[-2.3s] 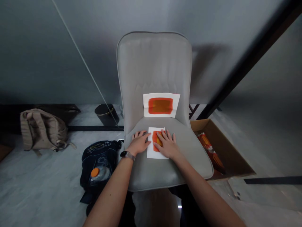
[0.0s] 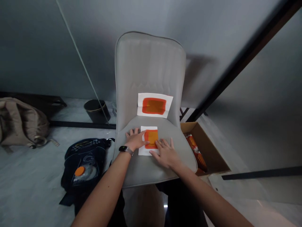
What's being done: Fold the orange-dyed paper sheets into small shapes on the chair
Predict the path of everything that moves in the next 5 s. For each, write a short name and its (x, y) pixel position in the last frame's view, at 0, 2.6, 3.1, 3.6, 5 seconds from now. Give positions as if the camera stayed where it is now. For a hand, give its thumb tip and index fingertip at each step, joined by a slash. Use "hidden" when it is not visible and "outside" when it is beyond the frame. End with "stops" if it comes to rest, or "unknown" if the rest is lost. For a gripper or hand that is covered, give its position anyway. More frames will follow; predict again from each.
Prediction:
white paper sheet with orange patch: (149, 141) (152, 145) (150, 149) (150, 149) (151, 152)
right hand: (150, 152)/(154, 142) (158, 144)/(158, 136) (159, 149)/(159, 140) (161, 144)/(155, 141) (157, 157)/(151, 151)

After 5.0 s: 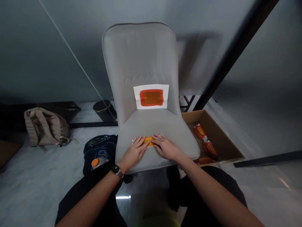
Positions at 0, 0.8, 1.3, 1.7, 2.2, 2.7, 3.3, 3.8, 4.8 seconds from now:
left hand: (146, 149)/(149, 143) (148, 157)/(150, 142) (146, 156)/(144, 140) (139, 148)/(141, 140) (140, 150)/(143, 142) (140, 149)/(142, 142) (140, 145)/(142, 134) (144, 134)/(145, 131) (140, 141)/(146, 135)
right hand: (155, 145)/(150, 141) (145, 158)/(146, 139) (146, 161)/(149, 138) (147, 153)/(147, 138) (147, 153)/(145, 141) (149, 146)/(146, 138) (151, 140)/(150, 131) (158, 131)/(152, 129) (156, 140)/(150, 134)

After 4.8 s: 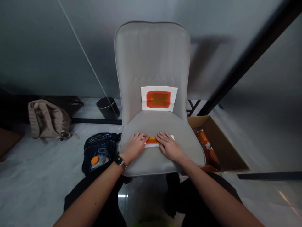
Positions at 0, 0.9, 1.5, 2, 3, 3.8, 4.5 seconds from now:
white paper sheet with orange patch: (153, 141) (154, 142) (156, 141) (157, 142) stops
left hand: (145, 143)/(151, 137) (151, 148)/(155, 143) (151, 146)/(152, 138) (150, 147)/(144, 133) (153, 136)/(155, 133) (154, 141)/(158, 133) (156, 146)/(156, 136)
right hand: (161, 144)/(155, 137) (158, 147)/(155, 140) (153, 151)/(160, 135) (167, 145)/(165, 136) (171, 136)/(166, 134) (167, 143)/(162, 138) (167, 143)/(162, 138)

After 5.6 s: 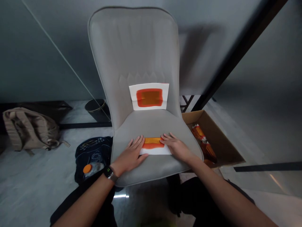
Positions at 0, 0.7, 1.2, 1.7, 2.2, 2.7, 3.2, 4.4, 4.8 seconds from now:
left hand: (148, 154)/(145, 139) (159, 153)/(154, 138) (157, 156)/(149, 137) (148, 155)/(142, 136) (146, 149)/(147, 141) (144, 138)/(145, 136) (156, 151)/(156, 139) (154, 149)/(159, 138) (160, 160)/(156, 143)
right hand: (168, 144)/(158, 142) (160, 144)/(159, 143) (162, 146)/(159, 142) (157, 156)/(157, 140) (160, 148)/(158, 141) (163, 139)/(161, 141) (166, 134)/(163, 127) (164, 144)/(160, 140) (163, 149)/(159, 142)

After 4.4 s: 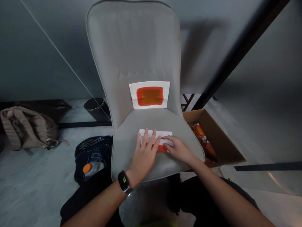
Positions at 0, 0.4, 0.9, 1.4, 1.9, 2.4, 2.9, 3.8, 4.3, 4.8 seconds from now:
white paper sheet with orange patch: (157, 141) (155, 141) (155, 141) (155, 139) (153, 140) (156, 144) (156, 154) (160, 154) (160, 154) (156, 149)
left hand: (154, 148)/(160, 138) (160, 160)/(157, 143) (163, 164)/(158, 144) (146, 147)/(153, 145) (158, 153)/(161, 150) (155, 155)/(159, 156) (142, 148)/(140, 142) (145, 145)/(144, 139) (144, 145)/(142, 138) (145, 134)/(145, 126)
right hand: (164, 144)/(161, 139) (163, 149)/(160, 142) (163, 156)/(161, 146) (160, 134)/(161, 129) (158, 133)/(163, 135) (165, 125)/(166, 128) (154, 137)/(157, 134) (153, 145)/(153, 134) (153, 145)/(159, 137) (155, 134)/(160, 127)

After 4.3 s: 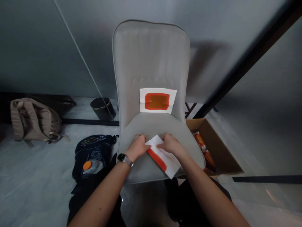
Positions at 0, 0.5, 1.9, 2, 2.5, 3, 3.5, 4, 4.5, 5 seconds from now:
left hand: (149, 146)/(147, 139) (151, 136)/(151, 129) (153, 146)/(153, 137) (153, 146)/(153, 136) (154, 146)/(154, 134) stops
right hand: (157, 147)/(163, 140) (160, 137)/(164, 131) (159, 142)/(155, 140) (159, 142)/(155, 140) (159, 143)/(154, 139) stops

